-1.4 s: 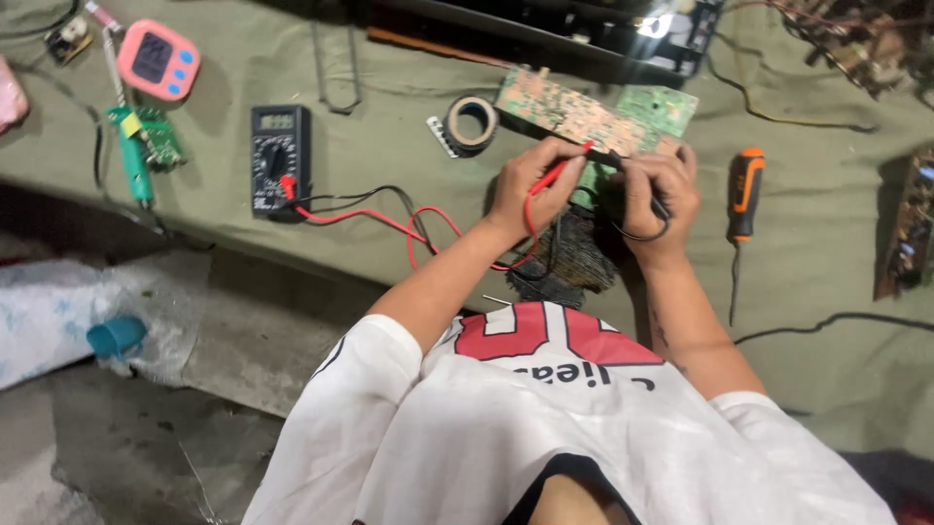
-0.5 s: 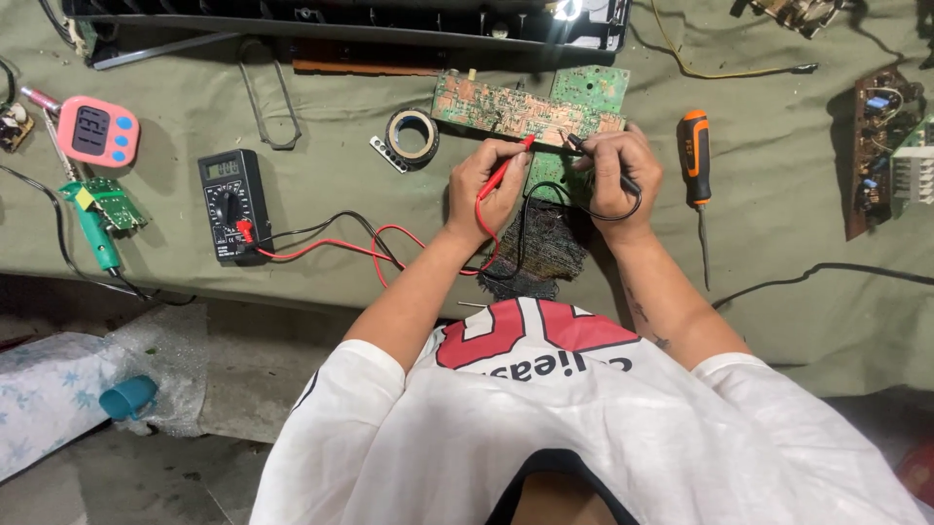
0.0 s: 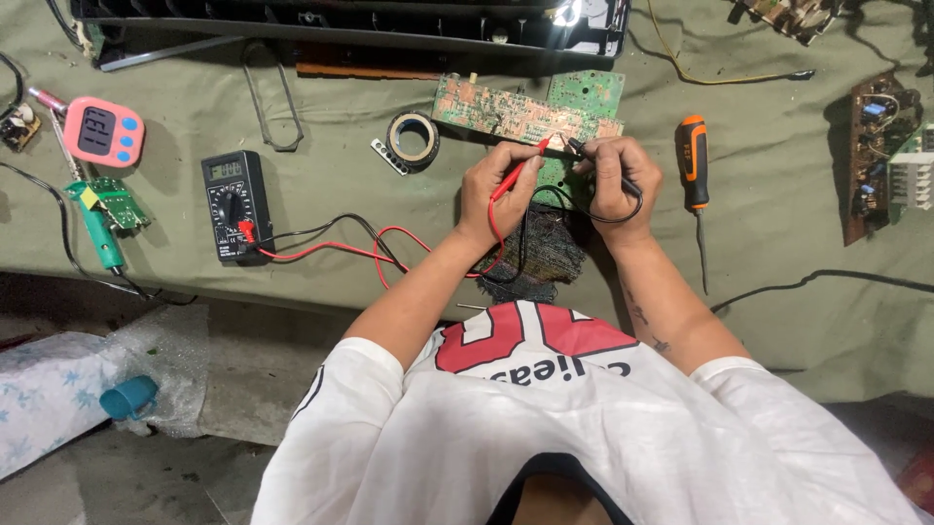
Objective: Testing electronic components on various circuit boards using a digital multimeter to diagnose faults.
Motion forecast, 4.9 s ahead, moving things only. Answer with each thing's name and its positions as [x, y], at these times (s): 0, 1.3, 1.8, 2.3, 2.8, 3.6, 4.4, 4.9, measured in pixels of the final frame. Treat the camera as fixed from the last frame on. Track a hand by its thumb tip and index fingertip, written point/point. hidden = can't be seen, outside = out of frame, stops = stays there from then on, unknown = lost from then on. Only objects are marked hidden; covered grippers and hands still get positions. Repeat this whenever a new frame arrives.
red multimeter probe: [517, 172] [518, 193] [525, 189] [524, 187] [507, 183] [436, 148] [462, 142] [495, 187]
black multimeter probe: [607, 169] [554, 204] [547, 209] [536, 203] [523, 199] [555, 169] [572, 174] [575, 191]
long copper and green circuit board: [528, 115] [528, 115] [528, 115] [528, 115] [528, 115] [528, 115] [560, 127] [600, 127]
left hand: [535, 160]/[539, 154] [531, 179]/[553, 155] [534, 187]/[556, 155] [529, 186]/[546, 161] [513, 186]/[524, 159] [447, 142]/[449, 120] [472, 143]/[474, 109] [508, 186]/[519, 159]
right hand: [606, 144]/[586, 153] [547, 193]/[543, 173] [559, 192]/[542, 174] [546, 192]/[537, 182] [523, 208]/[525, 180] [549, 196]/[552, 174] [557, 198]/[565, 174] [555, 181]/[565, 178]

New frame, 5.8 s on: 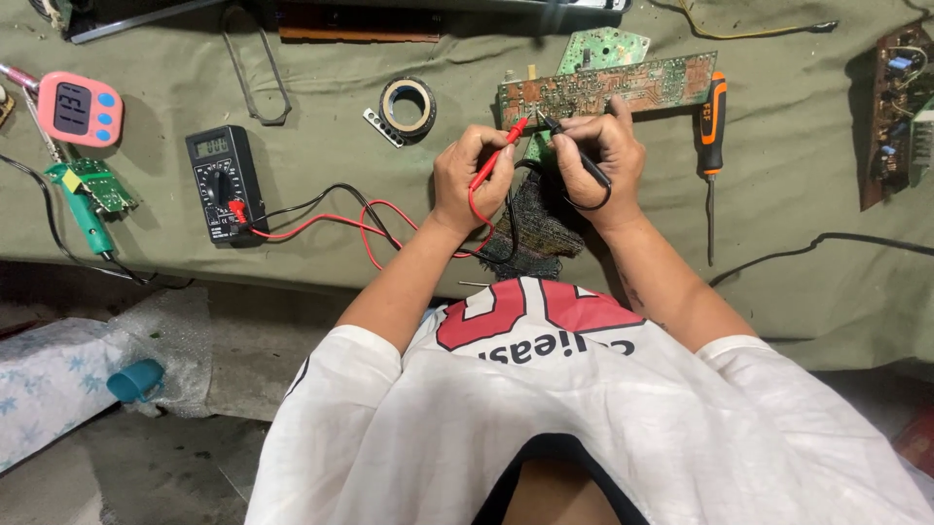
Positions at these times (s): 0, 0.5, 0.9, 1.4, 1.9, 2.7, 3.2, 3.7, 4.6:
left hand: [507, 149]/[503, 148] [506, 147]/[515, 135] [508, 148]/[520, 137] [508, 148]/[522, 137] [509, 148]/[521, 137] [507, 150]/[519, 141] stops

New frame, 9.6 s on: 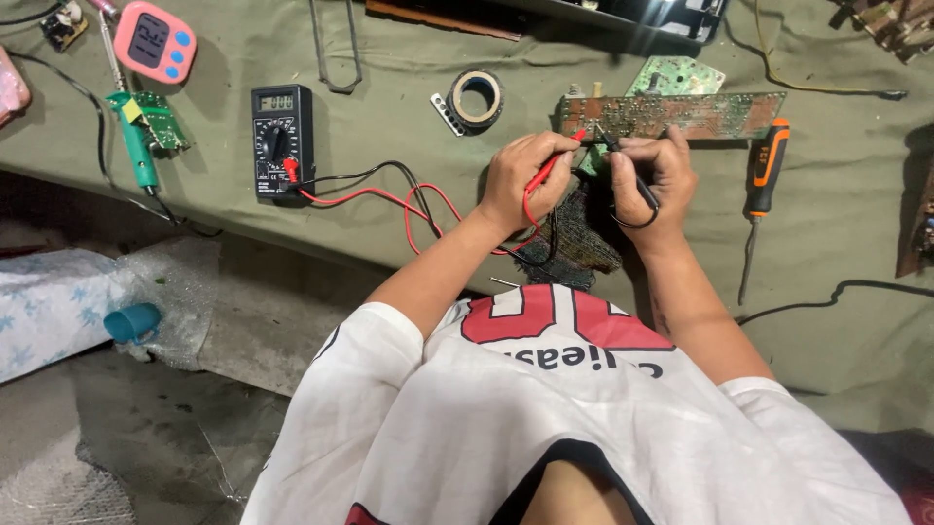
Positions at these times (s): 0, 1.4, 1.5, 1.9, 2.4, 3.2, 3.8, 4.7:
red multimeter probe: [552, 162] [551, 162] [551, 161] [552, 161] [553, 161] [552, 162] [548, 166] [534, 207]
black multimeter probe: [632, 174] [632, 173] [632, 172] [633, 172] [634, 171] [633, 174] [625, 175] [550, 222]
left hand: [569, 156]/[578, 149] [567, 154]/[576, 150] [568, 155]/[577, 149] [568, 153]/[579, 149] [567, 153]/[578, 149] [566, 155]/[577, 151] [565, 156]/[576, 152] [544, 213]/[553, 176]
right hand: [616, 154]/[625, 161] [615, 154]/[623, 160] [614, 154]/[623, 159] [616, 154]/[624, 159] [615, 153]/[625, 156] [615, 153]/[624, 159] [608, 156]/[617, 162] [526, 237]/[545, 199]

